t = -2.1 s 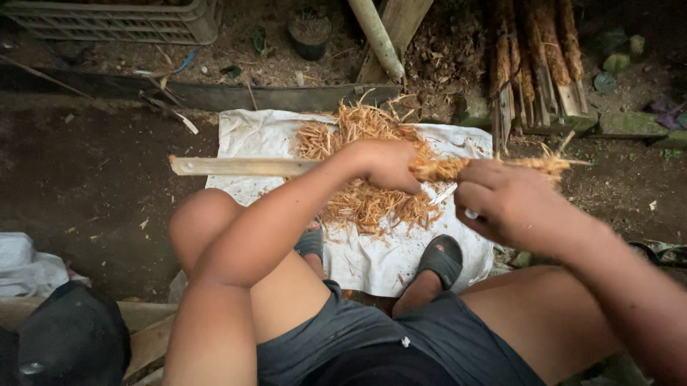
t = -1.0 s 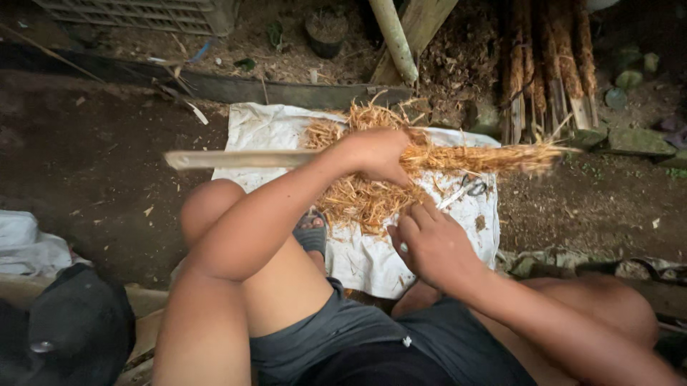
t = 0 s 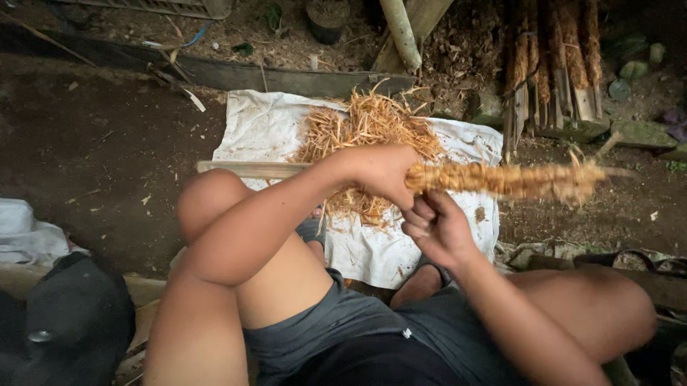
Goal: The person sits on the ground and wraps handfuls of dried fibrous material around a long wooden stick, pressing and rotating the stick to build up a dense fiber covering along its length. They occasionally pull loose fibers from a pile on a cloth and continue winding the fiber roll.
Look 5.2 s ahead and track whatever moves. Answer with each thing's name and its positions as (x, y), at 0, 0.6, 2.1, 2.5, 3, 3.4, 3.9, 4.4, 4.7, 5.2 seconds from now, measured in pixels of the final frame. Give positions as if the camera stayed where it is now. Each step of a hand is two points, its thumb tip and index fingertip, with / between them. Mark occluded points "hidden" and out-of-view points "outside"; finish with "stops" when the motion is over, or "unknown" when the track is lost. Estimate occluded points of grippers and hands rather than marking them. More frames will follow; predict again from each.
fiber-wrapped wooden stick: (419, 177) (416, 197) (432, 122) (425, 169) (431, 226) (438, 137) (429, 144) (433, 235) (444, 194) (441, 163)
spool of dark thread: hidden hidden (446, 194) (460, 189) (480, 180) (492, 178) (422, 231) (477, 202) (493, 178) (470, 192)
left hand: (406, 205)/(402, 196) (405, 229)/(388, 207) (420, 157)/(425, 145) (406, 191)/(401, 180) (410, 238)/(421, 223) (439, 162)/(440, 144) (417, 166)/(418, 157) (416, 247)/(417, 228) (437, 219)/(431, 206) (444, 186)/(445, 176)
right hand: (430, 192)/(434, 210) (409, 249)/(407, 230) (429, 186)/(430, 194) (432, 241)/(434, 230) (458, 208)/(490, 198) (470, 171)/(477, 196) (412, 220)/(428, 220) (449, 215)/(447, 221) (467, 181)/(463, 184) (494, 146)/(489, 166)

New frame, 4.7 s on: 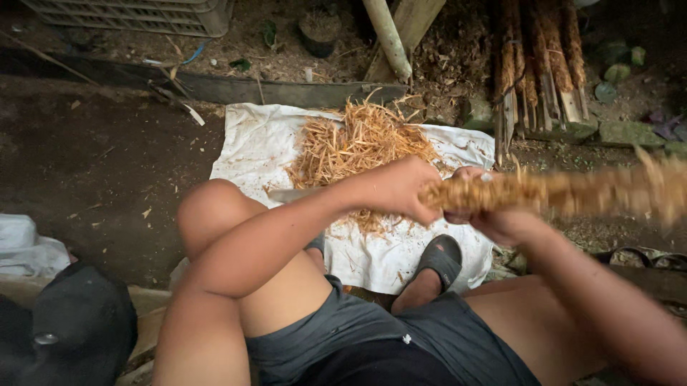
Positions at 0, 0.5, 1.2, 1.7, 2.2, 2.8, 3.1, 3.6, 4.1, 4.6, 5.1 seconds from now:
fiber-wrapped wooden stick: (438, 195) (433, 164) (428, 146) (423, 193) (432, 216) (443, 140) (446, 134) (436, 147) (489, 161) (486, 170) (527, 137)
spool of dark thread: (485, 178) (464, 192) (438, 210) (456, 196) (477, 180) (473, 154) (474, 145) (447, 162) (495, 177) (489, 190) (539, 151)
left hand: (433, 219)/(427, 208) (438, 187)/(439, 177) (432, 166)/(429, 155) (423, 206)/(419, 199) (427, 236)/(429, 224) (434, 160)/(437, 142) (435, 158)/(436, 136) (428, 180)/(429, 160) (404, 167)/(406, 163) (419, 155)/(419, 150) (425, 108)/(419, 102)
right hand: (460, 182)/(456, 185) (485, 147)/(480, 166) (423, 202)/(433, 202) (438, 243)/(438, 223) (453, 204)/(475, 205) (468, 152)/(463, 140) (472, 147)/(465, 139) (423, 154)/(434, 156) (472, 170)/(480, 171) (465, 183)/(475, 189) (514, 139)/(522, 148)

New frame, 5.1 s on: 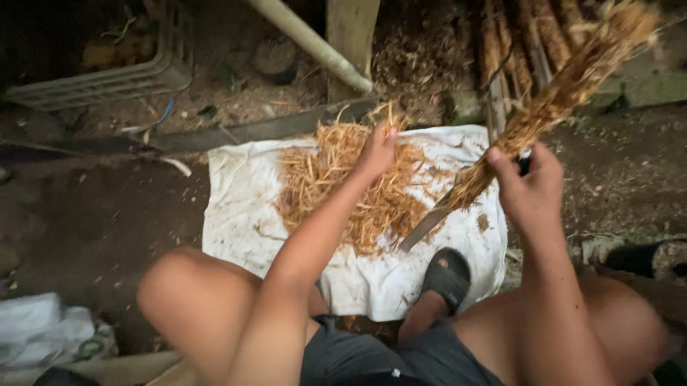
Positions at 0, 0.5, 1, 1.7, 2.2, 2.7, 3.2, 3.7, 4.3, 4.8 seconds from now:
fiber-wrapped wooden stick: (507, 145) (512, 156) (501, 136) (456, 134) (445, 127) (400, 134) (391, 137) (410, 135) stops
spool of dark thread: (524, 160) (523, 175) (517, 152) (473, 148) (458, 146) (440, 136) (418, 161) (434, 153) (431, 159) (430, 159)
handful of dried fibers: (391, 118) (381, 130) (383, 113) (405, 175) (408, 170) (386, 153) (378, 150) (398, 176) (394, 178) (396, 183)
left hand: (399, 120)/(394, 113) (396, 148)/(402, 136) (378, 115)/(366, 106) (404, 190)/(399, 155) (402, 180)/(399, 146) (393, 159)/(401, 140) (379, 156)/(402, 143) (387, 160)/(387, 147) (373, 166)/(376, 151) (382, 178)/(385, 170)
right hand: (491, 151)/(504, 157) (491, 170)/(504, 170) (482, 147)/(491, 146) (440, 142)/(445, 140) (426, 139)/(432, 143) (427, 136)/(415, 131) (384, 180)/(397, 141) (403, 159)/(403, 155) (403, 165)/(400, 158) (403, 170)/(400, 161)

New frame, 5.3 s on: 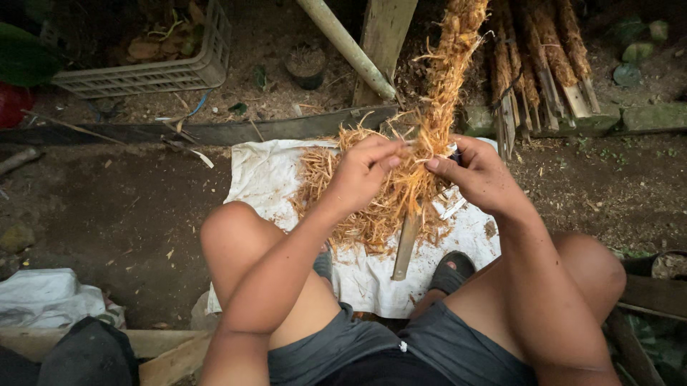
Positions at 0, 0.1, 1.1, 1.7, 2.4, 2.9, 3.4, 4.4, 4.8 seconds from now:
fiber-wrapped wooden stick: (434, 134) (433, 135) (428, 134) (409, 146) (394, 158) (405, 158) (402, 160) (404, 154) (406, 151)
spool of dark thread: (454, 154) (453, 156) (446, 151) (428, 161) (447, 149) (463, 149) (452, 186) (459, 165) (446, 182)
handful of dried fibers: (416, 174) (416, 175) (416, 179) (403, 189) hidden hidden hidden hidden hidden
left hand: (396, 161)/(405, 148) (398, 161)/(400, 145) (402, 158)/(402, 148) (387, 150)/(419, 147) (422, 183)/(423, 180) (420, 228)/(413, 206) (412, 201)/(419, 191) (421, 169)/(422, 174) (412, 166)/(418, 164)
right hand: (428, 164)/(421, 149) (428, 166)/(420, 150) (426, 160)/(418, 148) (410, 172)/(405, 156) (441, 150)/(436, 152) (442, 159)/(442, 152) (420, 185)/(420, 174) (436, 163)/(434, 162) (421, 176)/(420, 164)

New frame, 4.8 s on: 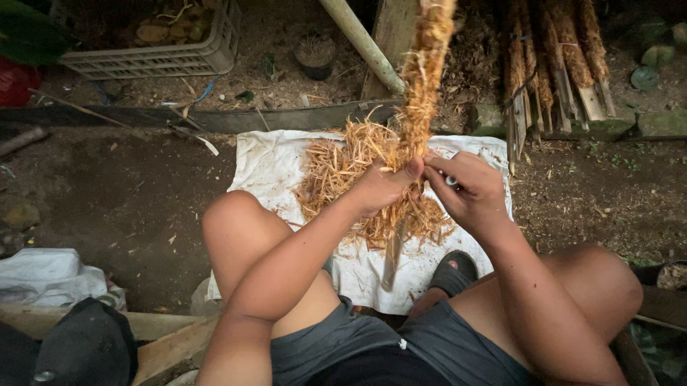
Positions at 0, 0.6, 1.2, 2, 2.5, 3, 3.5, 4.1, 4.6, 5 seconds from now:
fiber-wrapped wooden stick: (412, 148) (408, 151) (433, 148) (404, 142) (403, 145) (403, 135) (427, 215) (416, 197) (402, 161) (403, 158)
spool of dark thread: (452, 181) (459, 155) (434, 186) (428, 187) (456, 166) (456, 190) (455, 223) (417, 242) (394, 253) (379, 260)
left hand: (418, 163)/(424, 161) (435, 173)/(436, 178) (427, 177)/(424, 160) (417, 159)/(414, 152) (425, 164)/(403, 146) (391, 170)/(382, 161) (405, 214)/(403, 213) (398, 225)/(407, 206) (402, 189)/(396, 174) (384, 183)/(379, 176)
right hand: (427, 174)/(426, 162) (458, 150)/(455, 145) (405, 183)/(419, 162) (410, 187)/(413, 180) (444, 161)/(443, 171) (373, 230)/(388, 227) (427, 222)/(445, 222) (444, 190)/(445, 194) (438, 183)/(435, 204) (369, 250)/(380, 248)

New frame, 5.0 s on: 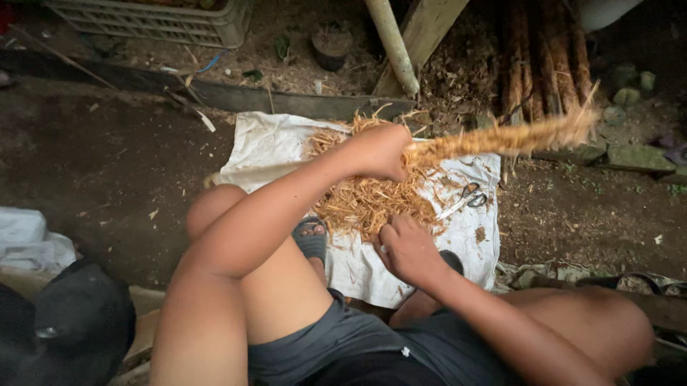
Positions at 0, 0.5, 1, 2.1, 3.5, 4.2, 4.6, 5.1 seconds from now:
fiber-wrapped wooden stick: (416, 152) (430, 237) (438, 192) (448, 152) (416, 154) (418, 235) (421, 182) (414, 167)
spool of dark thread: (383, 249) (478, 211) hidden (490, 177) (402, 234) (477, 200) (442, 220) (407, 239)
left hand: (395, 175)/(390, 167) (406, 244)/(411, 232) (430, 217)/(428, 202) (450, 183)/(450, 156) (407, 177)/(408, 156) (398, 246)/(420, 231) (412, 207)/(418, 194) (402, 192)/(406, 182)
right hand: (374, 239)/(386, 237) (449, 220)/(473, 215) (457, 184)/(460, 190) (461, 164)/(457, 160) (390, 224)/(405, 223) (447, 218)/(480, 213) (445, 184)/(443, 203) (389, 232)/(403, 229)

